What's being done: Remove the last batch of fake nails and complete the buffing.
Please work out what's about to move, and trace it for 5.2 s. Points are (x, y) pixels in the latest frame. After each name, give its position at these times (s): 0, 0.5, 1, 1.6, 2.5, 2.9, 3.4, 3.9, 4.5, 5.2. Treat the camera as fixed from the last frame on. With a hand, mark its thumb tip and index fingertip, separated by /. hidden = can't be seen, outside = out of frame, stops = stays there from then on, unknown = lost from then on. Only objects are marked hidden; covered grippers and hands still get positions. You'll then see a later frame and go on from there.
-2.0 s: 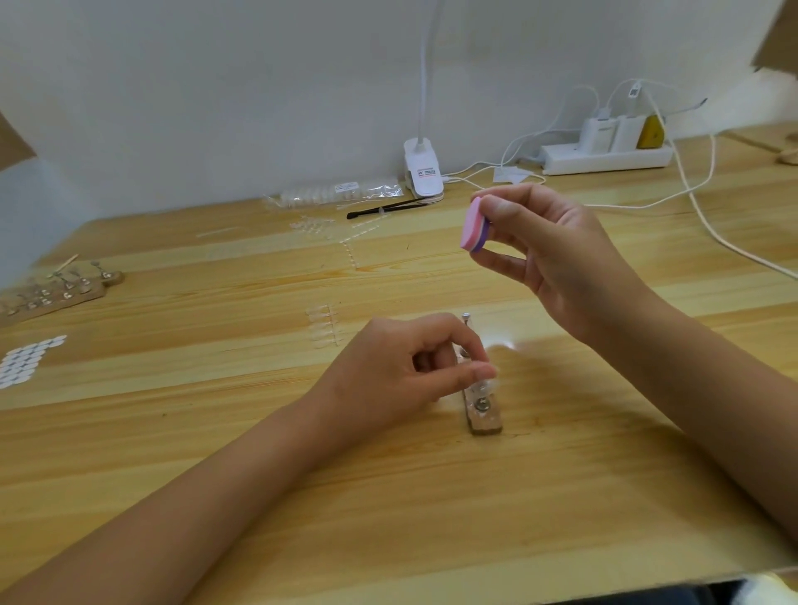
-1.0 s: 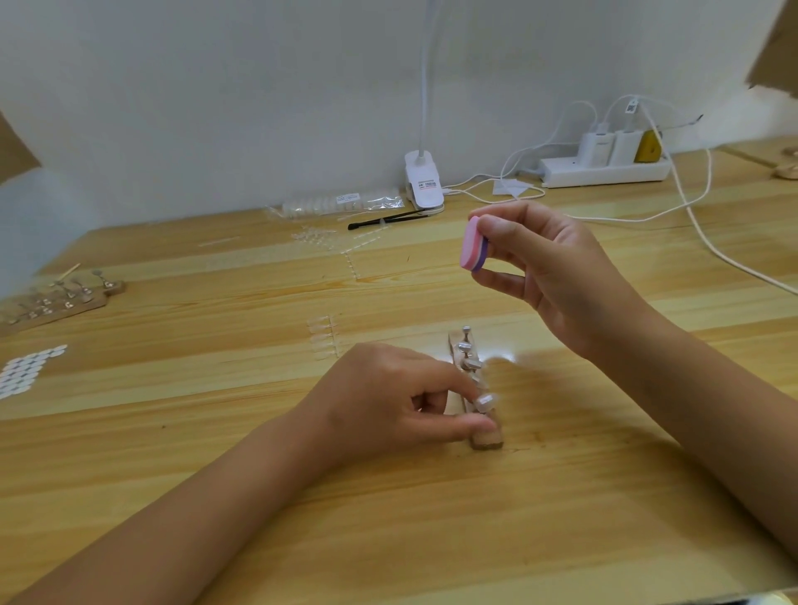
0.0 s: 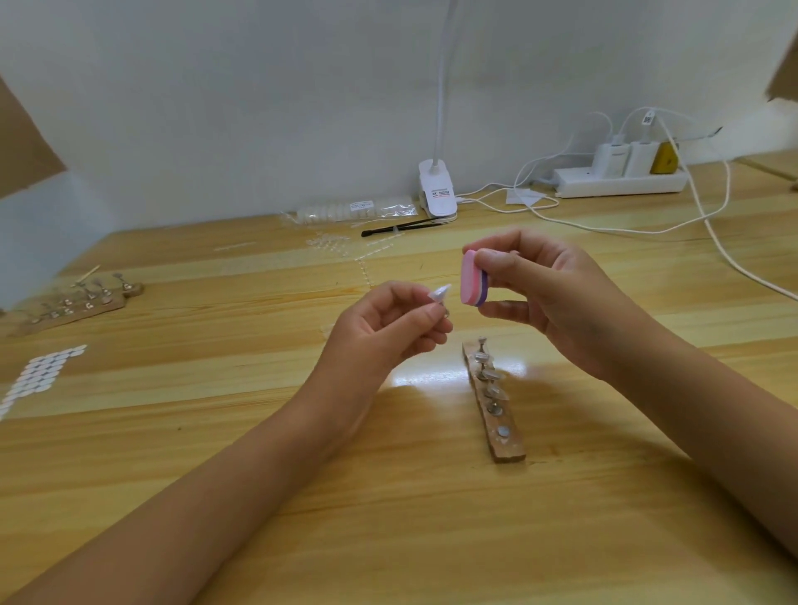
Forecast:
pink and purple nail buffer block: (474, 278) (455, 307) (451, 306) (455, 280) (457, 306) (461, 306) (449, 317) (456, 318) (445, 323) (447, 309)
left hand: (444, 306)/(441, 302) (438, 304)/(446, 293) (432, 299)/(452, 292) (429, 298)/(436, 303) (454, 316)/(447, 309) (444, 306)/(445, 310) (473, 341)/(463, 335) (439, 310)/(443, 309) (428, 303)/(438, 305) (428, 301)/(435, 302)
right hand: (482, 258)/(465, 253) (460, 288)/(446, 279) (458, 293)/(444, 276) (469, 279)/(457, 256) (457, 293)/(430, 275) (456, 293)/(431, 279) (442, 308)/(423, 291) (454, 308)/(442, 291) (450, 312)/(442, 291) (451, 299)/(448, 280)

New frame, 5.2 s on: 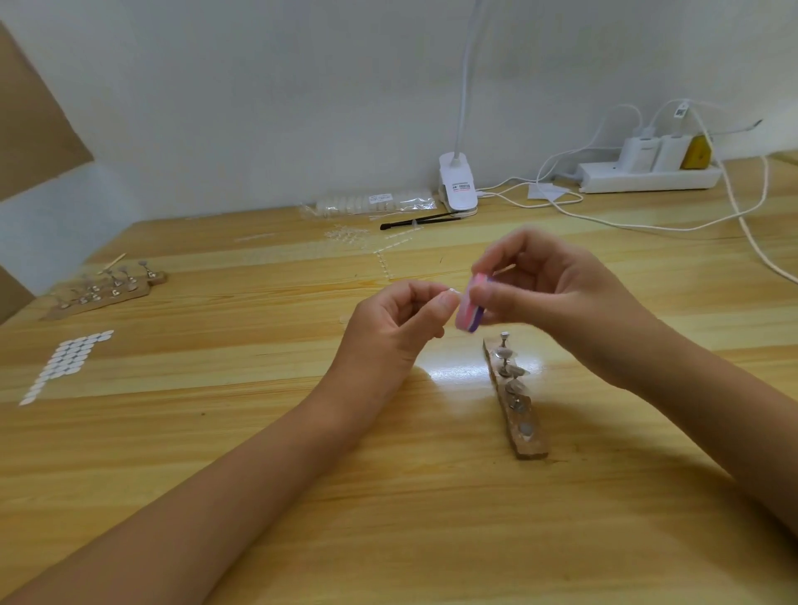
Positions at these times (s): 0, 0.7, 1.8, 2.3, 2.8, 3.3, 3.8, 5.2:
pink and purple nail buffer block: (473, 303) (473, 302) (471, 294) (486, 313) (484, 318) (489, 317) (473, 291) hidden
clear fake nail on a metal stand: (454, 292) (452, 291) (454, 289) (453, 292) (455, 295) (457, 298) (455, 287) (496, 353)
left hand: (453, 294)/(458, 296) (453, 293)/(456, 296) (450, 290)/(454, 292) (458, 297)/(458, 299) (492, 328)/(483, 324) (467, 306)/(468, 303) (458, 287)/(465, 307) (504, 345)/(491, 369)
right hand: (478, 292)/(474, 273) (478, 290)/(479, 269) (479, 290)/(486, 270) (480, 294)/(463, 283) (475, 302)/(461, 290) (477, 296)/(467, 287) (485, 283)/(476, 264) (490, 361)/(455, 347)

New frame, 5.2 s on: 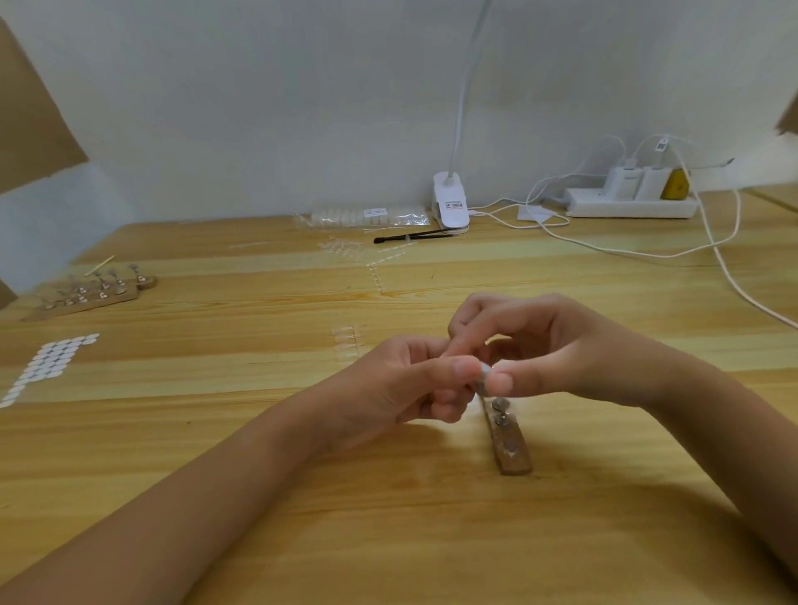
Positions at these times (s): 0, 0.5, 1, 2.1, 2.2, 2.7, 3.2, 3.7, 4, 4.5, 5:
pink and purple nail buffer block: hidden hidden (543, 338) (479, 299) (472, 324) (471, 318) (478, 316) (474, 323) (476, 307) (534, 306) (530, 325)
clear fake nail on a metal stand: (484, 371) (483, 398) (450, 313) (455, 313) (452, 313) (455, 312) (459, 316) (457, 313) (457, 313) (457, 312) (474, 321)
left hand: (492, 363)/(479, 386) (496, 388)/(493, 408) (458, 319)/(460, 328) (455, 319)/(458, 318) (460, 318)/(458, 320) (459, 314)/(459, 317) (463, 318)/(464, 321) (463, 316)/(462, 319) (456, 316)/(459, 320) (463, 309)/(465, 323) (448, 292)/(472, 323)
right hand: (478, 378)/(445, 362) (487, 401)/(457, 389) (517, 355)/(504, 332) (486, 299)/(461, 285) (478, 315)/(452, 303) (480, 311)/(450, 293) (486, 307)/(458, 291) (484, 318)/(455, 308) (484, 299)/(458, 283) (529, 310)/(518, 299) (472, 336)/(471, 323)

